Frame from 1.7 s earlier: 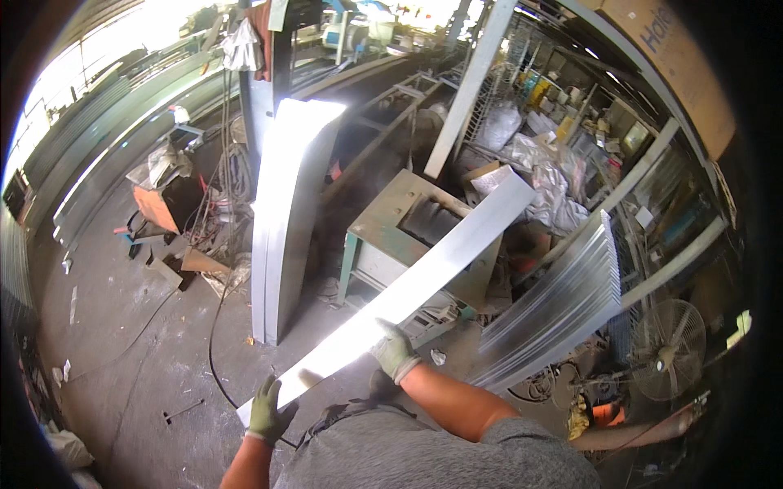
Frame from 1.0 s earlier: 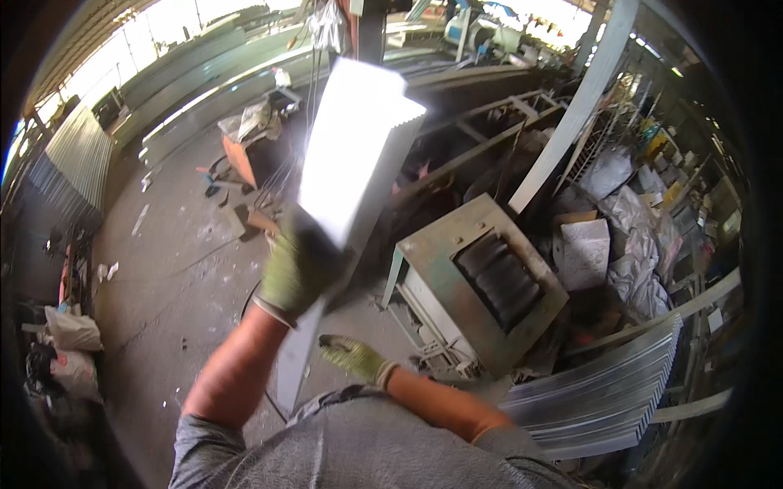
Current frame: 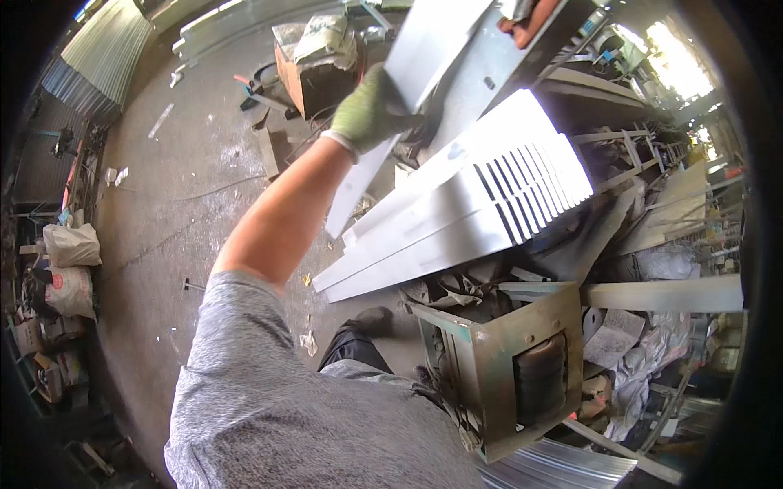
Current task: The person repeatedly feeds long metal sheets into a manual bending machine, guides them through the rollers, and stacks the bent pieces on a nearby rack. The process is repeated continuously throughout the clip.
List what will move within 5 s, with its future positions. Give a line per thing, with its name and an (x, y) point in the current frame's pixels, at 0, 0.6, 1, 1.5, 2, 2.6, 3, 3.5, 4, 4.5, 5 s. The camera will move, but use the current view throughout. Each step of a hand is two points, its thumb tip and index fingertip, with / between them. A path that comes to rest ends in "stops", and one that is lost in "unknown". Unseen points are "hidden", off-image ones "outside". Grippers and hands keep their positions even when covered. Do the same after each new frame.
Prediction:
long flat metal tube: (389, 112) (436, 155) (460, 161) (460, 164) (449, 138) hidden hidden hidden hidden hidden hidden
long flat metal tube: hidden hidden hidden hidden hidden outside outside outside outside outside (436, 442)
left hand: (421, 120)/(394, 68) (442, 162)/(423, 117) (459, 176)/(444, 135) (453, 167)/(445, 156) (348, 161)/(344, 156) (388, 288)/(387, 282) (331, 320)/(325, 316) (321, 320)/(315, 307) (341, 359)/(337, 348) (361, 414)/(383, 384) (313, 400)/(320, 391)
right hand: (445, 427)/(443, 424) (434, 438)/(433, 434) (430, 434)/(431, 429) (415, 427)/(411, 423) (418, 420)/(417, 420) (455, 476)/(452, 488) outside outside outside outside (497, 459)/(496, 430)

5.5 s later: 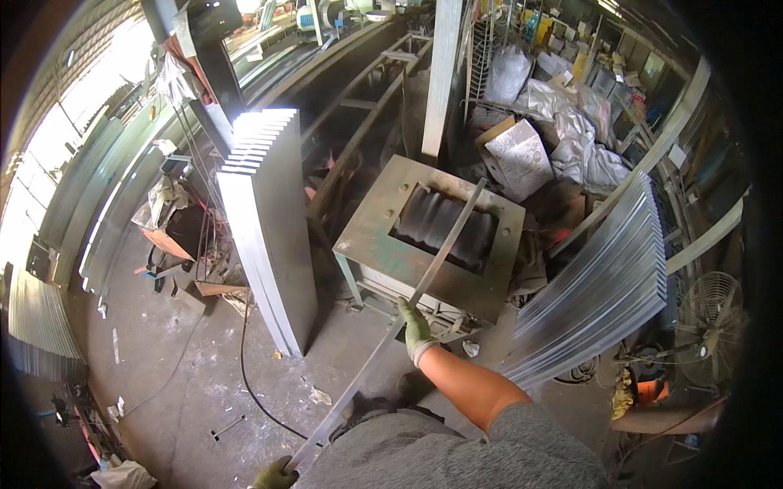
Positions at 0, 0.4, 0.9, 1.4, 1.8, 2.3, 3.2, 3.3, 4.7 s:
long flat metal tube: (398, 326) (414, 284) (405, 308) (382, 350) (373, 363) (419, 292) (438, 226) (437, 232) (409, 293)
left hand: (298, 469)/(294, 456) (343, 423)/(336, 414) (330, 447)/(322, 443) (304, 478)/(302, 470) (294, 481)/(295, 473) (363, 401)/(354, 402) (416, 281)/(403, 279) (415, 288)/(402, 288) (345, 435)/(337, 423)
right hand: (401, 297)/(398, 297) (416, 252)/(413, 267) (404, 281)/(407, 289) (368, 347)/(381, 346) (349, 374)/(367, 368) (428, 287)/(421, 299) (462, 388)/(463, 392) (458, 386)/(459, 390) (386, 312)/(393, 292)

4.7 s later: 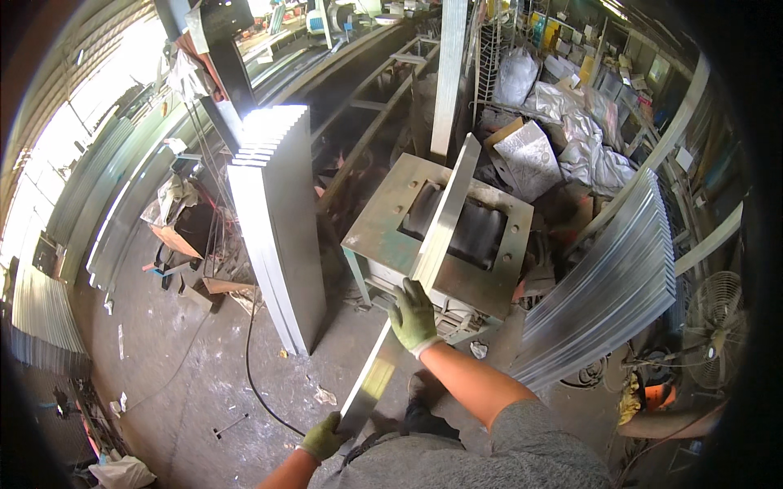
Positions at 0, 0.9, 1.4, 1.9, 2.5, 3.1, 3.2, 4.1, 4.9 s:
long flat metal tube: (417, 289) (444, 270) (431, 303) (417, 341) (401, 363) (445, 260) (450, 248) (460, 220) (460, 231)
left hand: (349, 434)/(341, 422) (399, 358)/(388, 366) (368, 404)/(364, 411) (335, 449)/(334, 454) (309, 480)/(306, 479) (389, 370)/(374, 374) (402, 342)/(386, 346) (421, 323)/(402, 331) (435, 311)/(420, 316)
right hand: (394, 308)/(401, 287) (437, 241)/(440, 243) (416, 292)/(418, 291) (379, 364)/(383, 360) (342, 424)/(343, 418) (405, 312)/(405, 293) (412, 310)/(412, 294) (413, 263)/(413, 256) (419, 261)/(422, 260)

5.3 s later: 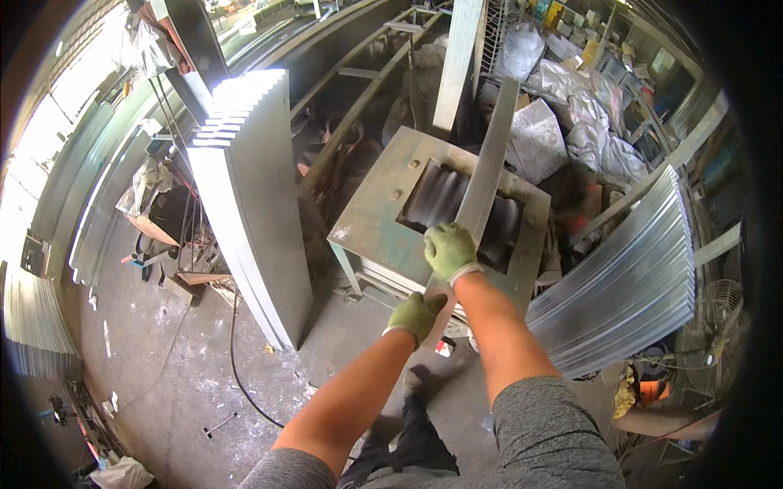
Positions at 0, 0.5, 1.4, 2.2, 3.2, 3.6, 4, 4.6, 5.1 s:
long flat metal tube: (472, 214) (461, 230) (439, 302) (414, 344) (429, 296) (411, 336) (397, 349) (439, 228) (460, 179)
left hand: (445, 302)/(424, 303) (407, 355)/(386, 362) (371, 425)/(361, 426) (315, 475)/(317, 479) (353, 449)/(350, 430) (334, 486)/(331, 468) outside/(301, 476) (380, 357)/(368, 359) (432, 245)/(422, 242)
right hand: (427, 243)/(430, 241) (399, 287)/(399, 280) (374, 362)/(379, 358) (343, 443)/(336, 432) (361, 349)/(379, 351) (328, 423)/(345, 423) (313, 453)/(322, 448) (434, 346)/(440, 329) (495, 419)/(494, 421)

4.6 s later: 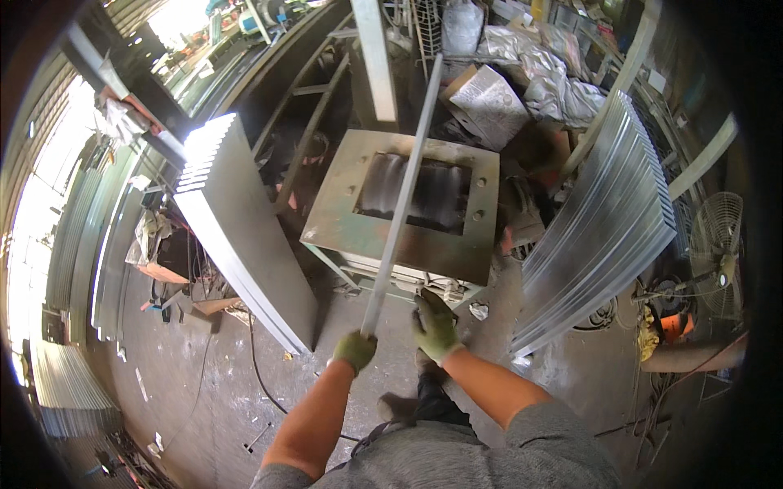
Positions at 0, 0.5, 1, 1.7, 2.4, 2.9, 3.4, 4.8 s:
long flat metal tube: (401, 210) (412, 161) (415, 172) (390, 318) (402, 275) (410, 252) (398, 282) (393, 328)
left hand: (373, 337)/(365, 341) (400, 227)/(392, 227) (385, 288)/(373, 297) (343, 469)/(341, 465) (356, 412)/(354, 405) (375, 358)/(370, 368) (355, 401)/(357, 410) (337, 466)/(337, 467)
right hand: (415, 316)/(416, 299) (506, 381)/(507, 383) (484, 321)/(485, 315) (370, 369)/(368, 355) (386, 253)/(390, 243) (397, 206)/(401, 203) (381, 259)/(383, 254) (357, 376)/(356, 359)

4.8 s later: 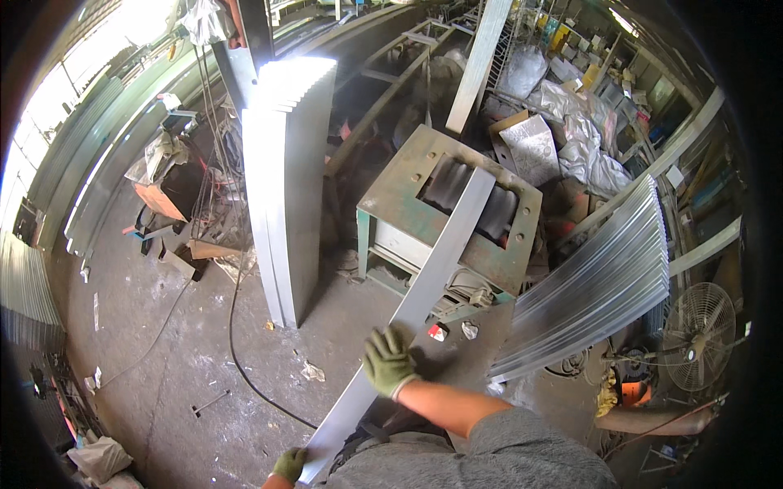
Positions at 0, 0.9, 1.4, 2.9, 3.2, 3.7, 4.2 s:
long flat metal tube: (407, 320) (477, 193) (478, 194) (482, 189) (476, 195) (464, 234) (447, 280)
left hand: (307, 452)/(304, 453) (445, 251)/(429, 254) (436, 297)/(413, 303) (451, 260)/(429, 266) (433, 298)/(409, 303) (409, 354)/(388, 358) (383, 399)/(368, 397)
right hand: (366, 359)/(369, 342) (452, 241)/(455, 230) (438, 228)/(439, 223) (435, 214)/(442, 218) (419, 244)/(424, 248) (418, 262)/(420, 260) (391, 322)/(396, 319)

